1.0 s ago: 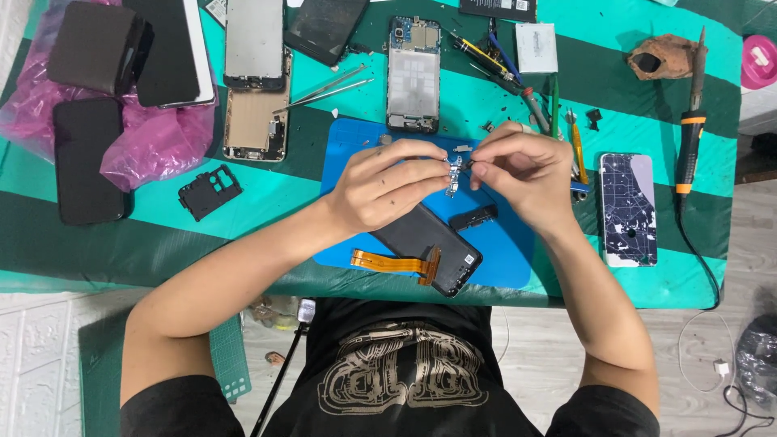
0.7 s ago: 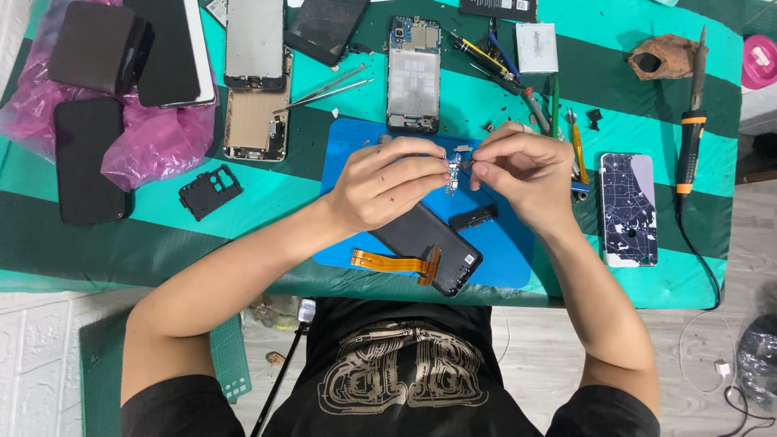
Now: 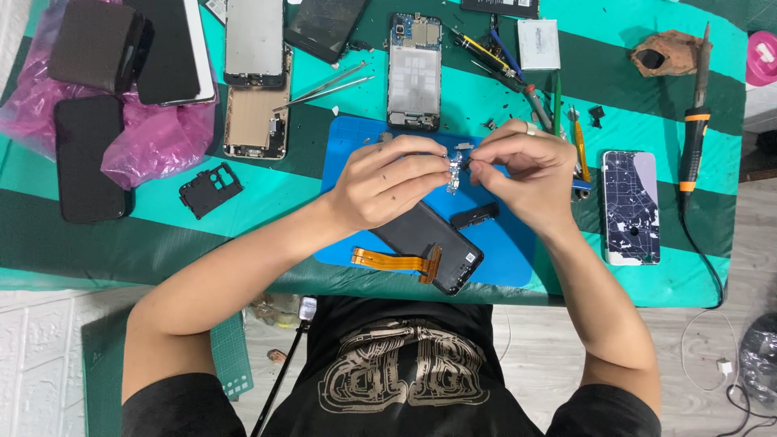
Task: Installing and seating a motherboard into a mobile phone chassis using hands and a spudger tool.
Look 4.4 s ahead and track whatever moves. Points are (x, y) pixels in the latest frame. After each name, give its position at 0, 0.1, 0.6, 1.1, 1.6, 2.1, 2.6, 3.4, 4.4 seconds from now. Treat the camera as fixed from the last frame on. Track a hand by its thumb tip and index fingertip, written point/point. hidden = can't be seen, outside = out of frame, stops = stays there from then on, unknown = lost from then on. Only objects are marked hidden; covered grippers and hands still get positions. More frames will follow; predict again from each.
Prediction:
small blue circuit board: (455, 171) (455, 171) (456, 172) (455, 174) (456, 173) (452, 143) stops
tiny black component: (469, 163) (468, 163) (469, 162) (461, 166) (464, 163) (480, 148) (467, 152) stops
left hand: (444, 168)/(450, 178) (445, 169)/(452, 178) (445, 171)/(450, 178) (444, 170)/(451, 178) (446, 172)/(452, 179) (444, 153)/(448, 138) (443, 155)/(451, 136) (442, 162)/(448, 131) (447, 162)/(443, 135)
right hand: (470, 164)/(473, 153) (469, 164)/(470, 153) (472, 162)/(475, 152) (460, 173)/(462, 159) (465, 167)/(467, 156) (480, 141)/(493, 138) (471, 151)/(482, 133) (470, 146)/(482, 141) (471, 149)/(478, 145)

